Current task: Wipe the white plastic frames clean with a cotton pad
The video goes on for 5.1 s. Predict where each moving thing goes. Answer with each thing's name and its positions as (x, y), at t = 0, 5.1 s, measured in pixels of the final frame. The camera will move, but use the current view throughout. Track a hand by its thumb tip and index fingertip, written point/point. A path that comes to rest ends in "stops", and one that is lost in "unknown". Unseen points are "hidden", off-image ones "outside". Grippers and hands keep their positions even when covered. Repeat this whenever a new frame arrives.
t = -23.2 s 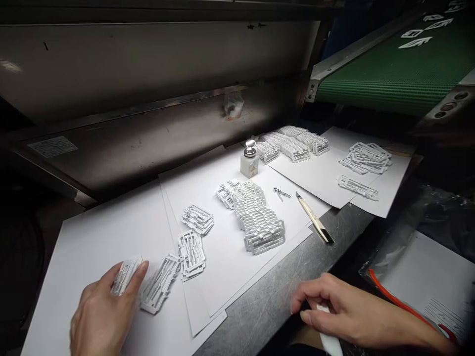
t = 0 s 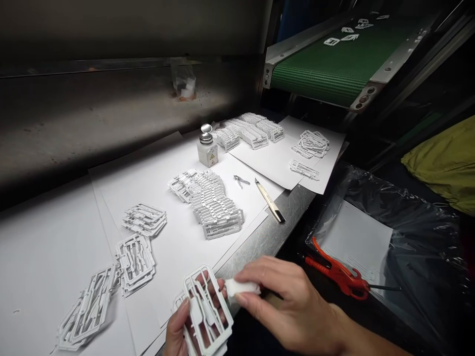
small stack of white plastic frames: (206, 312) (197, 314)
white cotton pad: (242, 288) (269, 348)
left hand: (196, 302)/(202, 278) (182, 309)/(190, 280)
right hand: (246, 295)/(237, 281) (235, 305)/(239, 322)

